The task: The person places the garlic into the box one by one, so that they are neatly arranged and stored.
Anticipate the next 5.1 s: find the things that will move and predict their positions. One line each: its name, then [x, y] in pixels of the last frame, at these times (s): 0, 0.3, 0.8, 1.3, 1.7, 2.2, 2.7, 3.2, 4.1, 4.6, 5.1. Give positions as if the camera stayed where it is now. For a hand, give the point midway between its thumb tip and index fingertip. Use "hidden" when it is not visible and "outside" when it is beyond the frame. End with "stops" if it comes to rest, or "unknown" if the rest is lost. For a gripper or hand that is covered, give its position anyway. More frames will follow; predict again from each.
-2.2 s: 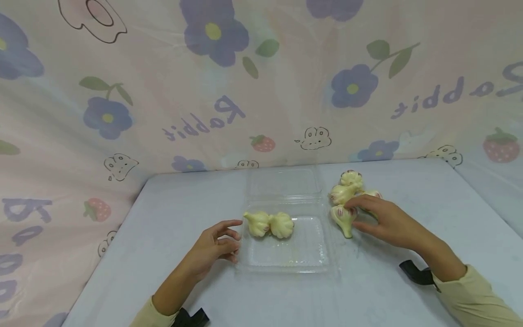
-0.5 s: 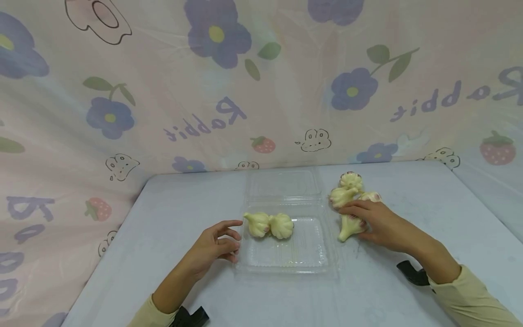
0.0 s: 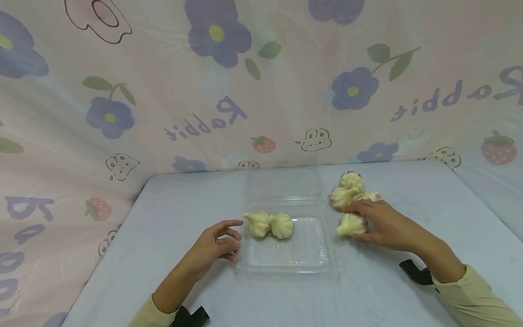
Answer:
garlic bulb: [352, 224] [352, 226] [365, 225] [367, 227] [359, 229] [356, 230] [356, 230] [355, 228] [355, 226] [357, 225] [357, 221]
right hand: [352, 226] [351, 227] [365, 223] [371, 228] [364, 231] [359, 234] [358, 233] [358, 232] [361, 230] [362, 227] [363, 224]

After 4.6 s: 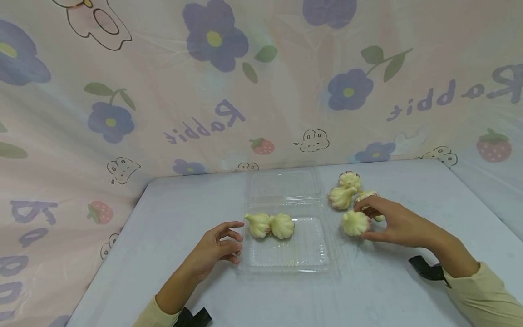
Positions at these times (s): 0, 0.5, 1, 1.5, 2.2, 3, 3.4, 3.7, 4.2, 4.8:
garlic bulb: [355, 223] [355, 220] [356, 215] [357, 212] [354, 212] [335, 208] [330, 208] [323, 210] [316, 211] [310, 214]
right hand: [360, 226] [361, 223] [364, 220] [365, 216] [362, 214] [344, 210] [337, 210] [330, 211] [322, 213] [315, 217]

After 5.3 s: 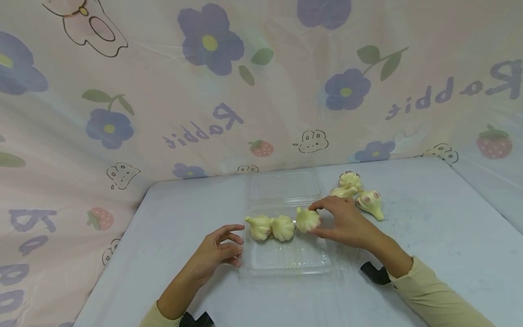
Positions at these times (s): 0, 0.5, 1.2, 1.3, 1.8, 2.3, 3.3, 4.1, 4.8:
garlic bulb: [342, 193] [342, 193] [342, 193] [342, 193] [342, 193] [342, 193] [341, 199] [343, 208] [352, 218]
right hand: [313, 223] [312, 227] [312, 227] [312, 227] [312, 227] [319, 220] [355, 197] [350, 205] [354, 215]

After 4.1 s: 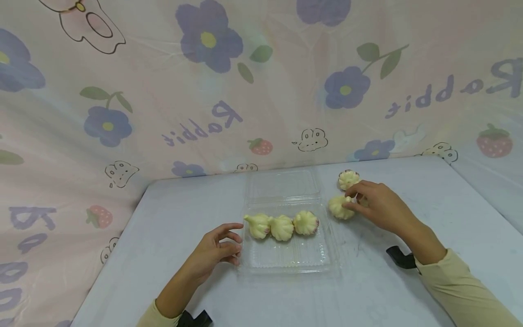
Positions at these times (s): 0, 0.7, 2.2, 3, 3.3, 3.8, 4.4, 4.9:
garlic bulb: [342, 207] [351, 217] [347, 217] [348, 219] [348, 218] [348, 217] [348, 214] [352, 211]
right hand: [349, 204] [353, 214] [350, 221] [349, 221] [350, 221] [350, 220] [350, 217] [353, 213]

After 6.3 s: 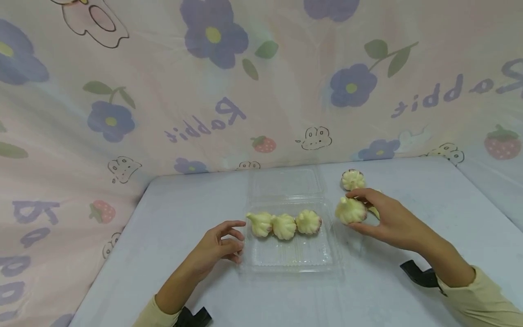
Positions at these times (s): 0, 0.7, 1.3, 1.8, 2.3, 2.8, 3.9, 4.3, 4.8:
garlic bulb: [351, 211] [320, 215] [303, 221] [297, 226] [278, 243] [265, 251] stops
right hand: [351, 213] [320, 218] [303, 224] [297, 229] [277, 245] [270, 254] [276, 247] [300, 233] [368, 203]

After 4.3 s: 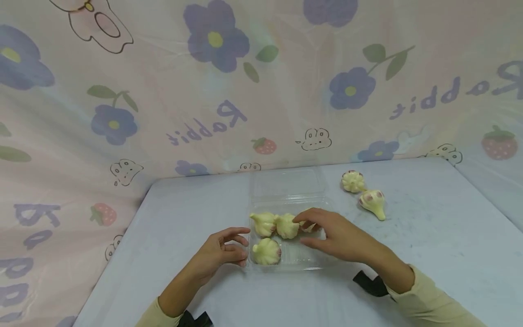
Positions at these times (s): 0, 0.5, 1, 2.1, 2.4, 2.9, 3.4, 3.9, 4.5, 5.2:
garlic bulb: [373, 203] [373, 203] [372, 202] [363, 209] [361, 209] [363, 210] [361, 214] [359, 215] [359, 221] [366, 217]
right hand: [301, 233] [367, 203] [375, 202] [371, 199] [370, 200] [368, 206] [368, 217] [363, 219] [353, 226] [363, 217]

